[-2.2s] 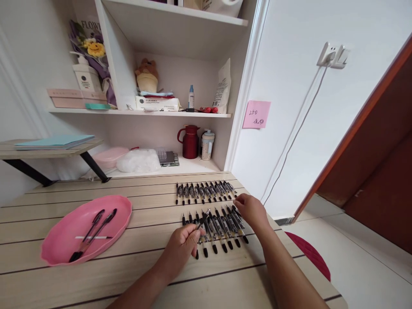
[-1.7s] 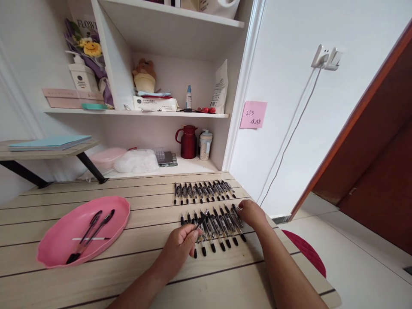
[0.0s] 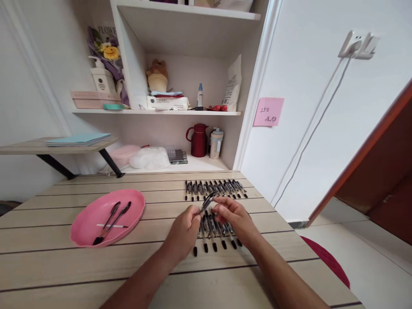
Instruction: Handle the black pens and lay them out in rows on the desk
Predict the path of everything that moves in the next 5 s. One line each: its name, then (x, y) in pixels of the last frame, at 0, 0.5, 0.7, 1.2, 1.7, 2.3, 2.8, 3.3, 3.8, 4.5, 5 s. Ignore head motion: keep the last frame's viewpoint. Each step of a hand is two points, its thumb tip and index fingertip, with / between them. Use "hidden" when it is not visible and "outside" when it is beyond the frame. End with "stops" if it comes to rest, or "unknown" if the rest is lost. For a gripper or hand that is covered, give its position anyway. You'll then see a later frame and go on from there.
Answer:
black gel pen: (200, 212) (113, 214) (113, 208) (117, 215) stops
black gel pen: (246, 224) (246, 224) (246, 224) (244, 213) (200, 227) (197, 228) (206, 227) stops
clear pen cap with black clip: (209, 200) (123, 205) hidden hidden hidden hidden hidden hidden hidden hidden hidden
left hand: (198, 216)/(202, 220) (114, 218)/(115, 219) (122, 210)/(121, 213) (208, 226)/(211, 223) (206, 222)/(208, 230) (202, 225)/(204, 235) (209, 232)/(210, 243) stops
right hand: (219, 208)/(216, 205) (235, 194)/(232, 198) (247, 209)/(252, 217) (252, 231)/(255, 240) (252, 223)/(249, 225) (256, 225)/(251, 225) (219, 205)/(218, 205) (213, 212)/(211, 210) (213, 216)/(212, 216) (215, 213)/(212, 214) (214, 215)/(215, 218)

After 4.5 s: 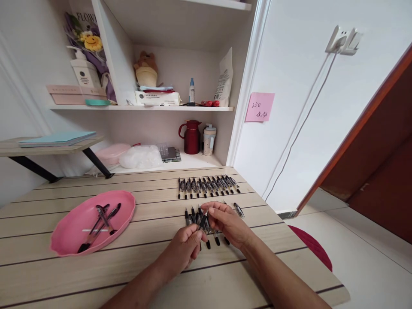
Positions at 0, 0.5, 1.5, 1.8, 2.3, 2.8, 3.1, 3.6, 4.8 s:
black gel pen: (201, 224) (200, 225) (198, 223) (198, 223) (201, 223) (201, 224) (201, 222) (144, 196) (104, 215)
clear pen cap with black clip: (239, 209) (239, 209) (240, 202) (224, 198) (218, 203) (210, 211) (208, 214) (151, 186) (113, 205)
left hand: (204, 232)/(205, 242) (203, 232)/(205, 242) (200, 230)/(201, 235) (199, 227)/(203, 232) (200, 229)/(205, 233) (199, 229)/(204, 234) (199, 231)/(202, 239) (144, 206)/(146, 207) (107, 213)/(106, 216)
right hand: (208, 212)/(205, 213) (207, 214)/(208, 216) (241, 208)/(239, 205) (225, 197)/(225, 196) (217, 203)/(216, 201) (208, 214)/(206, 212) (204, 218)/(203, 218) (218, 205)/(213, 205) (230, 194)/(228, 198)

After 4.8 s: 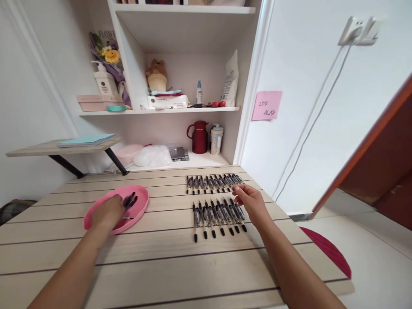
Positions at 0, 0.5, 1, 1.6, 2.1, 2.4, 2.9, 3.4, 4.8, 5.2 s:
black gel pen: (238, 215) (241, 217) (218, 224) (204, 216) (210, 219) (212, 221) (212, 219) stops
left hand: (127, 203)/(126, 206) (152, 197)/(155, 195) (219, 215)/(221, 217) (206, 216)/(209, 223) (212, 223)/(214, 231) (214, 224)/(215, 234) stops
right hand: (235, 188)/(234, 192) (246, 225)/(248, 228) (227, 236)/(229, 242) (247, 219)/(245, 214) (249, 214)/(247, 212) (228, 198)/(227, 197) (221, 203)/(222, 207) (226, 202)/(220, 201) (223, 205)/(224, 208) (225, 203)/(223, 208)

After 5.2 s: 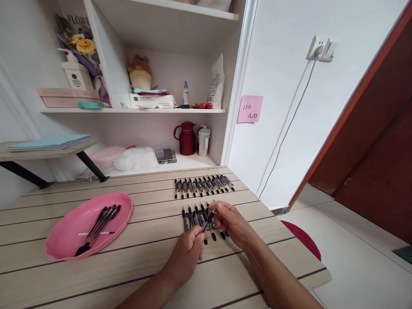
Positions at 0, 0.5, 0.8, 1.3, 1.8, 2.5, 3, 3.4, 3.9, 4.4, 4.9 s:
black gel pen: (205, 226) (204, 226) (202, 224) (202, 223) (200, 221) (190, 190) (186, 189) (96, 219) stops
clear pen cap with black clip: hidden hidden (230, 211) (223, 195) (211, 201) (200, 180) (195, 179) (107, 206) hidden hidden hidden
left hand: (206, 234)/(207, 244) (205, 234)/(206, 244) (203, 232)/(203, 243) (202, 231)/(203, 242) (200, 229)/(202, 239) (190, 195)/(191, 202) (183, 195)/(187, 198) (98, 223)/(96, 232) (178, 225)/(180, 227) (212, 240)/(215, 243) (214, 235)/(216, 240)
right hand: (215, 208)/(213, 213) (215, 206)/(217, 213) (229, 207)/(230, 206) (222, 195)/(223, 196) (210, 201)/(209, 201) (198, 180)/(196, 182) (202, 180)/(197, 179) (207, 178)/(204, 183) (212, 190)/(215, 195) (233, 218)/(232, 219) (236, 223)/(233, 223)

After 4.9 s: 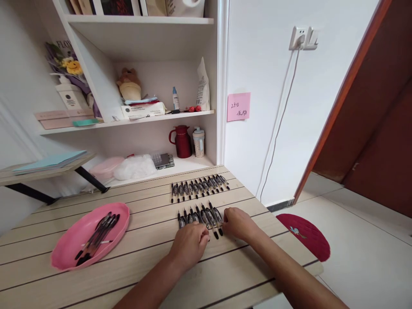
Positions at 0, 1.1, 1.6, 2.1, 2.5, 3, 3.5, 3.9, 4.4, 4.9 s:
black gel pen: (216, 220) (216, 220) (214, 219) (198, 215) (190, 221) stops
left hand: (205, 237)/(207, 242) (213, 220)/(212, 225) (207, 220)/(209, 226) (199, 199)/(201, 205) (193, 223)/(196, 231) (190, 226)/(193, 236) (191, 226)/(192, 236) (192, 226)/(191, 238) stops
right hand: (229, 223)/(227, 223) (233, 224)/(233, 224) (223, 229)/(224, 229) (225, 209)/(225, 213) (225, 214)/(224, 216) (200, 197)/(199, 200) (194, 205)/(196, 210) (197, 205)/(197, 211) (196, 210)/(197, 211) (197, 211)/(197, 209)

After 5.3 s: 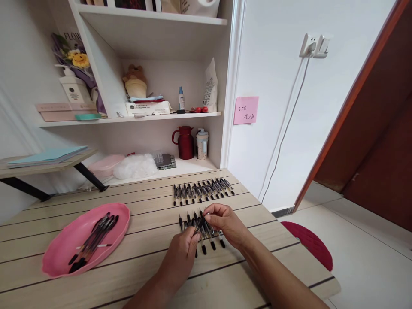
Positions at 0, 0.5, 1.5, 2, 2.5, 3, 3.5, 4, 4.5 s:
black gel pen: (197, 227) (196, 228) (192, 228) (193, 228) (193, 227) (136, 203) (97, 228) (97, 236) (97, 236)
black gel pen: (217, 236) (217, 236) (217, 236) (217, 236) (217, 236) (217, 236) (217, 236) (216, 231) (202, 216)
clear pen cap with black clip: hidden hidden (214, 206) (210, 208) (203, 217) (146, 194) (104, 219) hidden hidden
left hand: (201, 235)/(199, 247) (198, 233)/(197, 245) (193, 232)/(192, 244) (193, 233)/(192, 244) (193, 234)/(194, 243) (133, 213)/(137, 212) (102, 231)/(101, 237) (179, 227)/(184, 227) (203, 211)/(205, 215)
right hand: (206, 218)/(206, 216) (206, 217)/(205, 217) (214, 206)/(217, 205) (210, 209)/(209, 206) (200, 220)/(198, 220) (212, 210)/(208, 210) (214, 207)/(215, 213) (220, 239)/(227, 241) (212, 229)/(218, 236)

